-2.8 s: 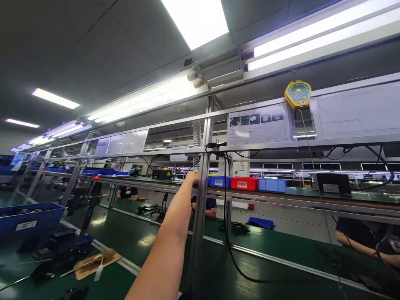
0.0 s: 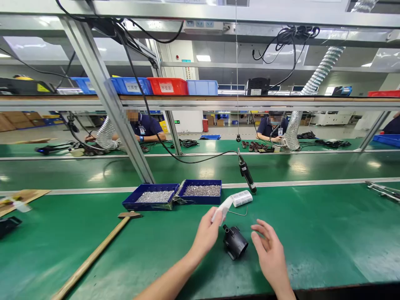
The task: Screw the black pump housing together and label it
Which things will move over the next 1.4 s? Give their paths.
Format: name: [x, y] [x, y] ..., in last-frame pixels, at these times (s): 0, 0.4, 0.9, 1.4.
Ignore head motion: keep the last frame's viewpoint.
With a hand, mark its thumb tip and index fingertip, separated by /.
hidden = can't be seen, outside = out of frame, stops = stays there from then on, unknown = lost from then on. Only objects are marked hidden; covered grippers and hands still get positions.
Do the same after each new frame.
black pump housing: [235, 242] [237, 252] [236, 256] [236, 256]
white label backing strip: [223, 209] [238, 212] stops
small label sticker: hidden [251, 249] [239, 265] [237, 262]
left hand: [224, 215]/[224, 226] [236, 214]/[236, 223] stops
right hand: [253, 238]/[256, 229] [254, 252]/[255, 258] [241, 254]/[244, 268] [239, 253]/[241, 266]

